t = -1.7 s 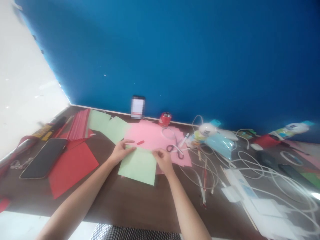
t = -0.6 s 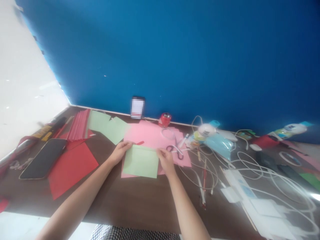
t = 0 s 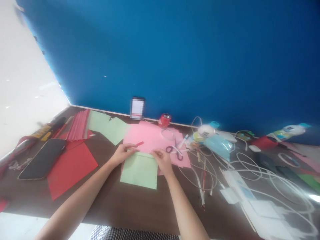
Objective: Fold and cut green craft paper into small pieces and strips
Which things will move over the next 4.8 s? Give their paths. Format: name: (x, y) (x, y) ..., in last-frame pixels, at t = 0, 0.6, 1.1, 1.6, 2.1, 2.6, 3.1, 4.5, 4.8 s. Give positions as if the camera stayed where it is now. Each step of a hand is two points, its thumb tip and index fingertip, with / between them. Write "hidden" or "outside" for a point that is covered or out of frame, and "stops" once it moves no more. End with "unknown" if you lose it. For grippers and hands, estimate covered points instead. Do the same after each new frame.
light green paper sheet: (139, 170) (139, 172) (139, 168) (139, 164) stops
left hand: (137, 150)/(138, 147) (141, 157)/(140, 154) (135, 150)/(134, 148) (132, 145)/(135, 144) (131, 144)/(134, 142) (131, 145)/(134, 145) (129, 144)/(131, 142) (133, 147)/(134, 146) (132, 147)/(133, 146)
right hand: (152, 152)/(152, 152) (145, 158)/(145, 158) (151, 155)/(149, 155) (155, 153)/(153, 153) (153, 154)/(152, 150) (156, 151)/(155, 149) (156, 153)/(153, 152) (152, 154)/(152, 150) (152, 154)/(150, 153)

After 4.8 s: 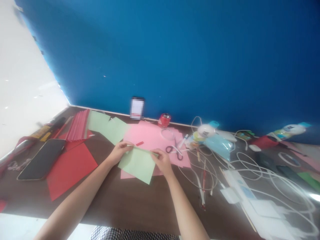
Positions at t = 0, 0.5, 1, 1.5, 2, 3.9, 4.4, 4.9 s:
left hand: (132, 147)/(133, 146) (132, 148)/(133, 148) (136, 150)/(136, 149) (137, 153)/(137, 151) (138, 155)/(139, 157) (129, 142)/(133, 143) (131, 144)/(131, 149) (132, 146)/(133, 149)

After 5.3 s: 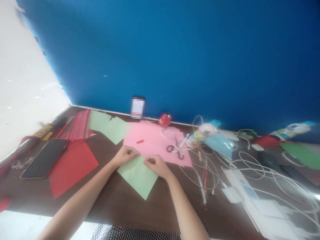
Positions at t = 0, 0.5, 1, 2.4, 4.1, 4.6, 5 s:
light green paper sheet: (139, 175) (139, 178) (138, 174) (141, 163) (139, 160) stops
left hand: (139, 153)/(134, 158) (139, 154)/(133, 160) (135, 148)/(135, 154) (132, 144)/(135, 146) (130, 142)/(131, 147) (130, 142)/(132, 139) (129, 142)/(130, 143)
right hand: (144, 161)/(144, 165) (143, 163)/(139, 161) (148, 158)/(145, 163) (156, 150)/(156, 156) (155, 152)/(153, 149) (154, 152)/(152, 153) (155, 151)/(155, 149)

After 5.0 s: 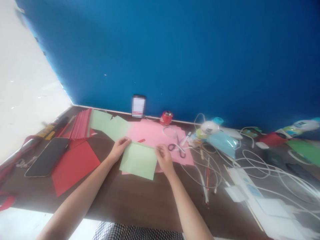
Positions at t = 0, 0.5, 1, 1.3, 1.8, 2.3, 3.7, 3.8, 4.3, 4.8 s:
light green paper sheet: (139, 160) (141, 159) (141, 161) (142, 160) (140, 163) (140, 163) (137, 164) (138, 160) (144, 140) (135, 132)
left hand: (130, 141)/(131, 142) (130, 141)/(132, 139) (133, 144)/(134, 139) (133, 145)/(134, 140) (133, 142)/(134, 143) (131, 140)/(133, 139) (129, 138)/(133, 136) (128, 137)/(134, 136) (133, 143)/(131, 132) (130, 143)/(131, 138)
right hand: (157, 149)/(156, 148) (159, 151)/(155, 151) (156, 150)/(155, 147) (157, 150)/(156, 146) (158, 148)/(156, 149) (158, 147)/(158, 146) (153, 152)/(152, 154) (155, 149)/(154, 152) (154, 149)/(155, 148) (175, 147)/(178, 148)

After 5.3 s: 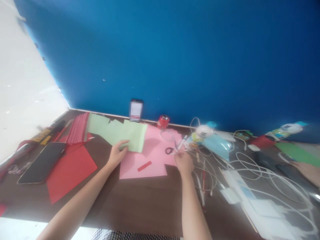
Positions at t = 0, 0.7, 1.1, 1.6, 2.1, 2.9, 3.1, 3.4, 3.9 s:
light green paper sheet: (133, 136) (134, 137) (133, 137) (130, 134) (144, 141) (142, 139) (134, 139) (131, 137) (126, 134)
black-handled scissors: (175, 149) (175, 150) (178, 145) (160, 148) (160, 151) (163, 148) (163, 148) (151, 154) (146, 160)
left hand: (126, 147)/(129, 142) (127, 148)/(129, 142) (127, 147)/(129, 142) (128, 147)/(128, 141) (134, 155)/(136, 151) (136, 153)/(135, 147) (133, 151)/(132, 146) (131, 150)/(130, 144) (127, 145)/(124, 139)
right hand: (178, 155)/(178, 153) (172, 151)/(178, 153) (174, 147)/(174, 152) (156, 155)/(159, 148) (150, 153)/(155, 150) (155, 149)/(158, 148) (157, 149)/(159, 147) (147, 157)/(148, 153) (146, 161)/(142, 167)

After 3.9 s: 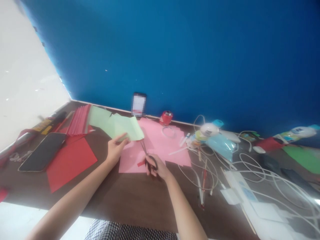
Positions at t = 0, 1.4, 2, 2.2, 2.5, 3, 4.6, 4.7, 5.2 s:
light green paper sheet: (127, 128) (135, 132) (135, 132) (135, 131) (133, 131) (132, 128) (125, 128) (125, 128) (120, 129)
black-handled scissors: (147, 155) (147, 154) (148, 154) (148, 154) (149, 153) (150, 153) (148, 154) (148, 154) (138, 161)
left hand: (128, 139)/(125, 133) (133, 144)/(132, 138) (134, 144)/(132, 138) (134, 144)/(132, 138) (133, 144)/(131, 138) (132, 145)/(132, 141) (135, 146)/(132, 139) (135, 146)/(131, 139) (133, 144)/(127, 136)
right hand: (147, 156)/(142, 162) (147, 155)/(141, 157) (147, 155)/(141, 156) (146, 155)/(141, 155) (147, 155)/(143, 154) (146, 156)/(148, 154) (142, 158)/(142, 155) (141, 158)/(141, 156) (133, 167)/(134, 166)

